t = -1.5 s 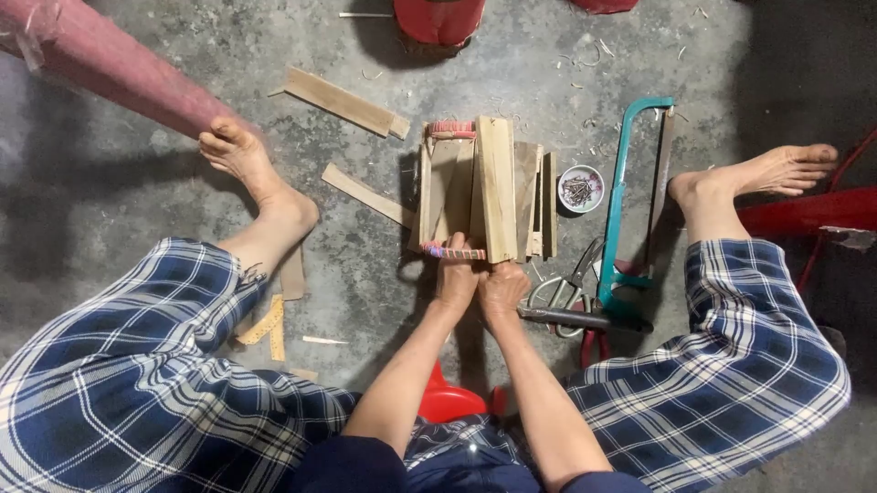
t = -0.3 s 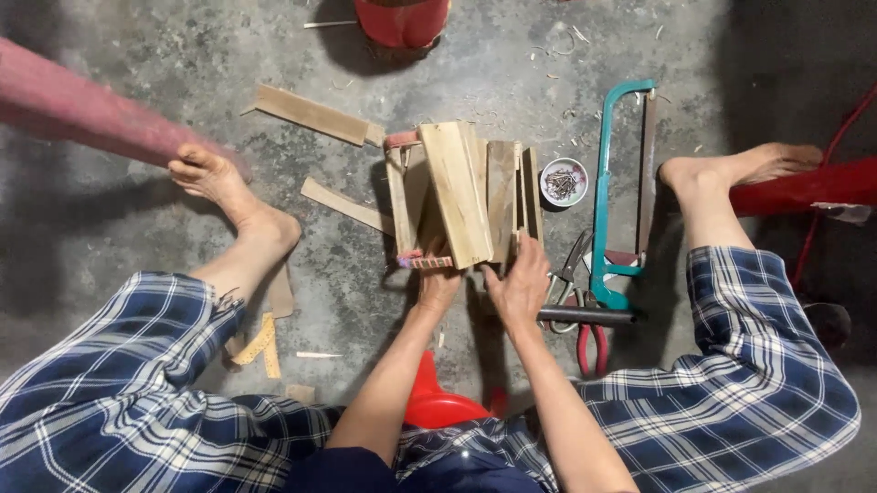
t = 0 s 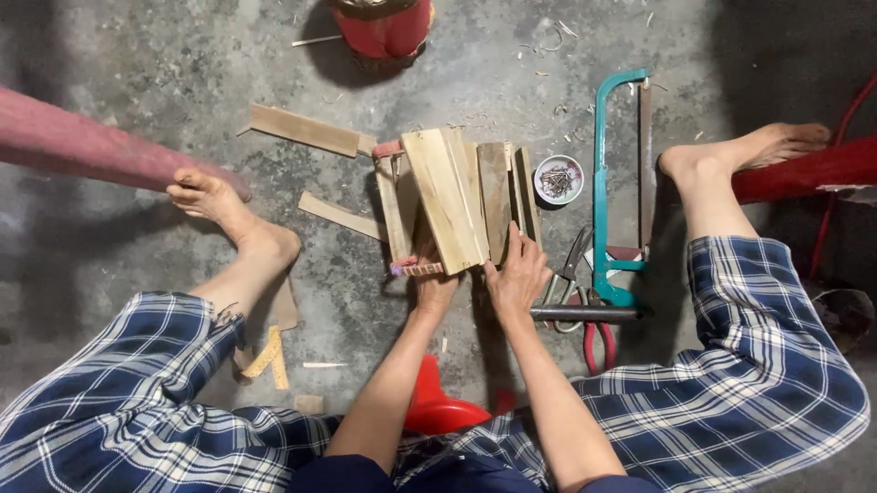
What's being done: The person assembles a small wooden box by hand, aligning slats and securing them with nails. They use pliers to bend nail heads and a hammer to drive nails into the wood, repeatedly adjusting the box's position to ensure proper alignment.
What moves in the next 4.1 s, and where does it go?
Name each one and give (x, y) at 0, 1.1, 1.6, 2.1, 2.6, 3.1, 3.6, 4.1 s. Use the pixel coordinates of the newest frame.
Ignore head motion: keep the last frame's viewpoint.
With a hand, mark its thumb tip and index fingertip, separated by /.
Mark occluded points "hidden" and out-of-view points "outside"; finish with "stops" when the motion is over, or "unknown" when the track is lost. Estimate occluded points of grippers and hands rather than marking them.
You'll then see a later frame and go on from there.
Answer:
wooden slat frame with two wrapped hoops: (432, 203) (431, 205) (429, 206) (420, 207) (435, 208) (452, 202) (450, 200) (521, 171)
pale wooden slat with a dark knot: hidden (480, 194) (482, 199) (472, 195) (473, 196) (487, 194) (502, 192) (515, 191)
left hand: (461, 257)/(458, 239) (460, 255)/(454, 241) (458, 254)/(454, 243) (409, 256)/(420, 249) (458, 247)/(445, 236) (464, 271)/(465, 259) (458, 277)/(459, 273) (448, 269)/(448, 271)
right hand: (487, 265)/(512, 223) (485, 264)/(509, 218) (500, 249)/(496, 230) (500, 259)/(486, 237) (499, 240)/(491, 226) (484, 254)/(501, 220) (493, 237)/(494, 218) (532, 235)/(532, 228)

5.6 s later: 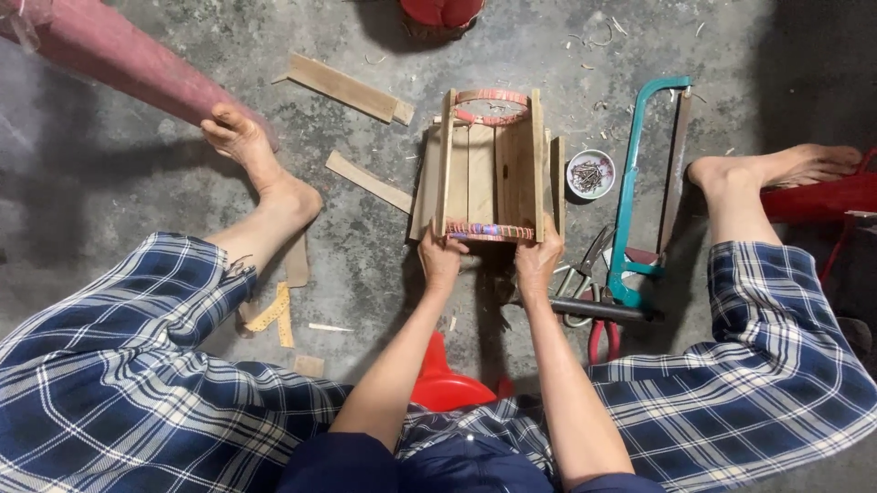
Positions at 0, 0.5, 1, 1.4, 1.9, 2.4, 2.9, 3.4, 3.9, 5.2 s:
wooden slat frame with two wrapped hoops: (491, 166) (489, 165) (504, 163) (501, 165) (503, 163) (534, 153) (546, 149) (550, 150) (547, 151) (562, 150)
left hand: (453, 234)/(456, 222) (427, 220)/(427, 218) (415, 221)/(414, 218) (422, 220)/(422, 218) (445, 231)/(443, 223) (457, 213)/(460, 209) (489, 181)/(489, 187) (512, 191)/(484, 175) (500, 195)/(481, 177) (438, 195)/(441, 187)

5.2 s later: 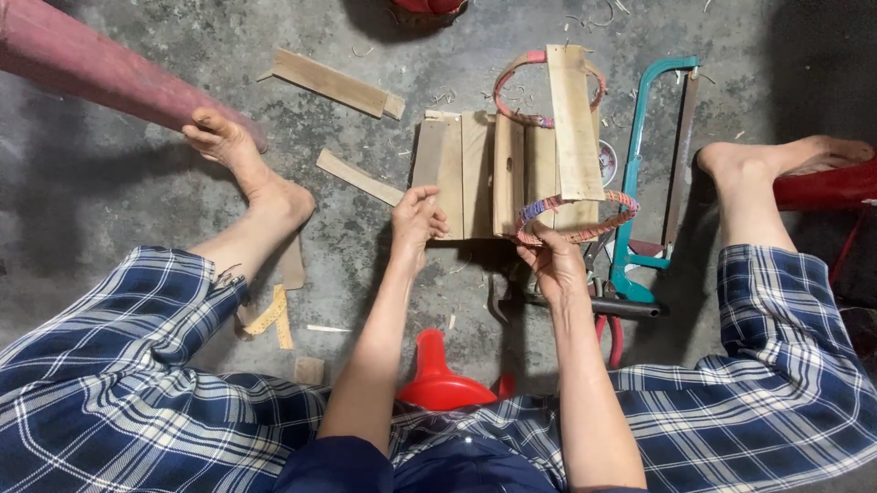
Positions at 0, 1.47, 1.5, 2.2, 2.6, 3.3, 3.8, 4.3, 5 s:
wooden slat frame with two wrapped hoops: (559, 148) (537, 147) (534, 147) (529, 158) (510, 166) (503, 165) (519, 167) (510, 171) (527, 162)
pale wooden slat with a dark knot: (504, 175) (521, 164) (517, 164) (513, 169) (511, 169) (509, 169) (508, 174) (501, 177) hidden
left hand: (431, 198)/(435, 189) (483, 209)/(494, 213) (485, 215)/(493, 213) (481, 205)/(485, 210) (487, 205)/(479, 213) (479, 211)/(468, 221) (396, 209)/(400, 210) (302, 266)/(281, 271) (467, 210)/(469, 208)

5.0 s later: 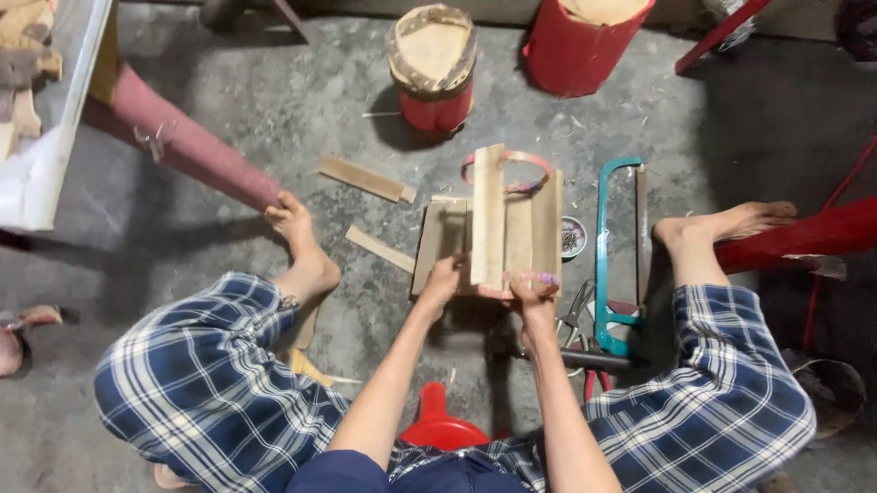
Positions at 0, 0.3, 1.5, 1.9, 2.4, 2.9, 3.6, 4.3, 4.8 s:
wooden slat frame with two wrapped hoops: (514, 223) (507, 222) (559, 208) (550, 210) (572, 211) (656, 229) (574, 222) (592, 214) (600, 199)
left hand: (468, 264)/(471, 264) (480, 262)/(471, 254) (381, 287)/(375, 291) (402, 232)/(400, 233) (438, 242)/(438, 239) (549, 222)/(546, 209) (537, 190)/(529, 158) (530, 240)/(523, 209) (550, 249)/(556, 242)
right hand: (511, 279)/(521, 274) (511, 280)/(516, 275) (541, 276)/(527, 269) (526, 279)/(516, 271) (543, 267)/(550, 270) (603, 284)/(611, 288) (557, 281)/(556, 289) (545, 268)/(542, 268) (564, 241)/(541, 256)

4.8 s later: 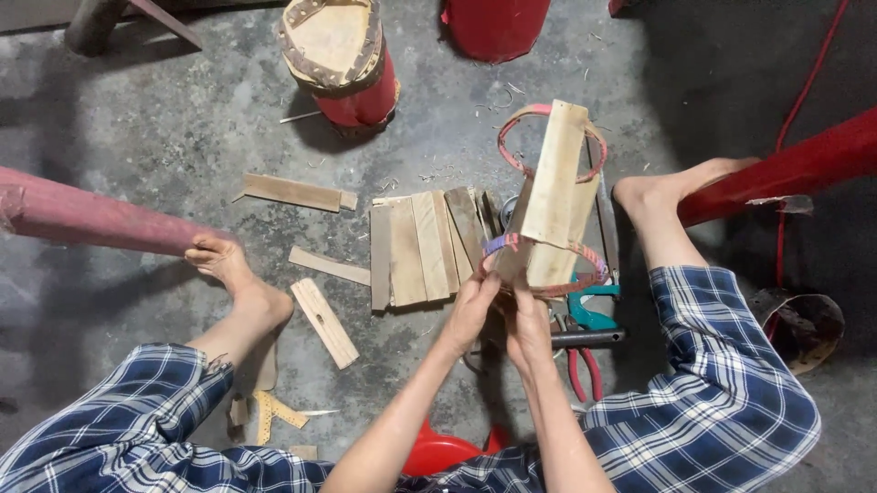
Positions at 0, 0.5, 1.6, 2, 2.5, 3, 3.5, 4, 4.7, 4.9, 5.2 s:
wooden slat frame with two wrapped hoops: (551, 201) (505, 232) (422, 214) (406, 192) (266, 194) (262, 202) (182, 203) (180, 197) (363, 179) (415, 208) (434, 229)
left hand: (505, 270)/(512, 254) (424, 238)/(438, 241) (494, 286)/(482, 269) (422, 249)/(424, 245) (247, 244)/(246, 251) (294, 269)/(299, 271) (227, 276)/(222, 300) (213, 260)/(214, 271) (370, 249)/(368, 247) (407, 263)/(402, 263) (420, 280)/(416, 276)
right hand: (520, 258)/(501, 270) (564, 262)/(550, 253) (470, 260)/(477, 255) (448, 275)/(448, 266) (445, 272)/(443, 267) (380, 309)/(372, 254) (368, 273)/(355, 247) (320, 217)/(311, 201) (441, 282)/(436, 283) (461, 293)/(458, 295) (486, 269)/(481, 260)

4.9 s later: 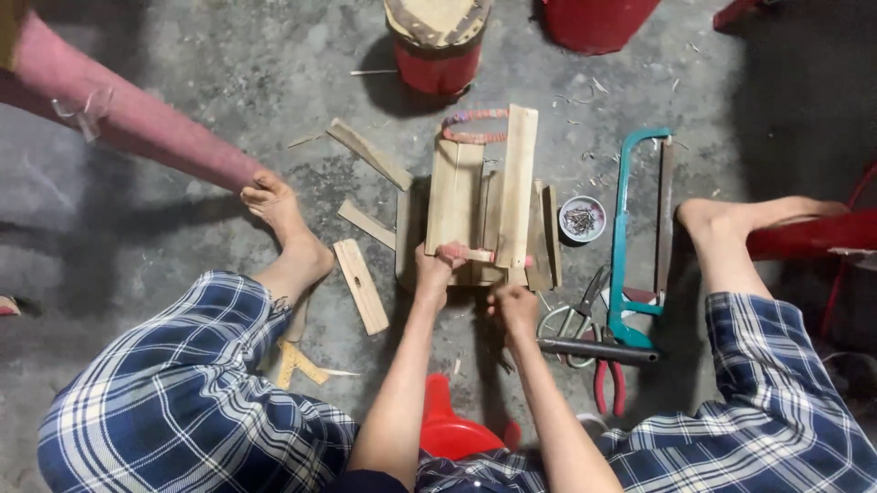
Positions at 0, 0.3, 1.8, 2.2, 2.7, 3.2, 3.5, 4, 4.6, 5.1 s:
wooden slat frame with two wrapped hoops: (482, 192) (491, 216) (494, 204) (492, 204) (490, 205) (497, 207) (499, 206) (500, 211) (489, 211) (492, 223)
dark weathered wooden slat: (552, 236) (552, 236) (552, 236) (552, 236) (552, 236) (557, 220) (605, 209) (478, 242) (415, 218) (411, 235)
left hand: (461, 245)/(458, 244) (466, 265)/(463, 260) (475, 264)/(470, 261) (476, 265)/(470, 261) (475, 264)/(470, 265) (475, 263)/(469, 256) (474, 264)/(467, 249) (470, 267)/(460, 237) (441, 269)/(427, 240) (373, 294)/(361, 265)
right hand: (501, 286)/(496, 288) (534, 267)/(530, 258) (521, 274)/(535, 261) (517, 268)/(526, 263) (525, 277)/(542, 260) (565, 264)/(569, 265) (596, 262)/(600, 264) (478, 307)/(486, 293) (413, 263)/(450, 251) (446, 266)/(434, 262)

